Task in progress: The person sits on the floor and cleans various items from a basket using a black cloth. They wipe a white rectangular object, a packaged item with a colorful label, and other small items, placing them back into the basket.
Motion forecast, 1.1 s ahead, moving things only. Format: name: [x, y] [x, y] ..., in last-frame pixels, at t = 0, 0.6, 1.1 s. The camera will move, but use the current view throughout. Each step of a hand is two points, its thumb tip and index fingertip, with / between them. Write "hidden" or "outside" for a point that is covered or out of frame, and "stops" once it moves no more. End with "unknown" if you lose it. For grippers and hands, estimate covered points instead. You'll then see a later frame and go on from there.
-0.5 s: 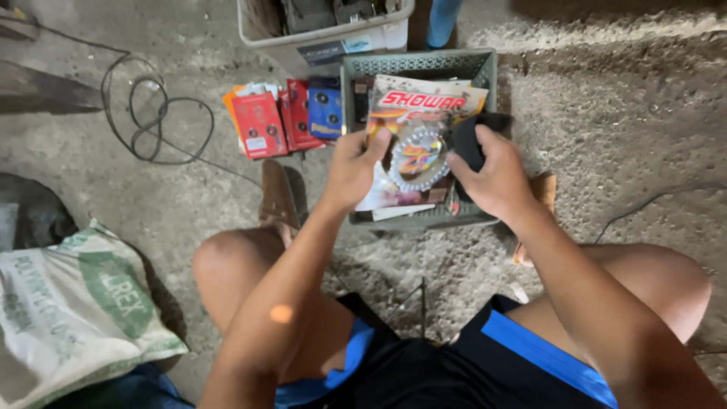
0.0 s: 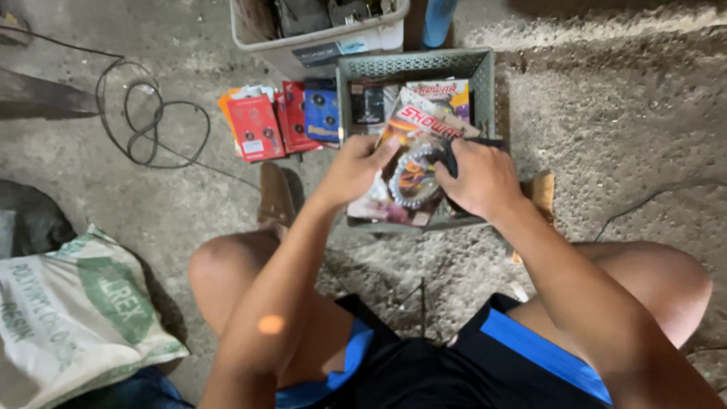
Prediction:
left hand: [394, 141]/[386, 171] [384, 123]/[399, 124] [365, 148]/[421, 163]
right hand: [439, 168]/[463, 168] [451, 166]/[469, 169] [451, 166]/[475, 177]

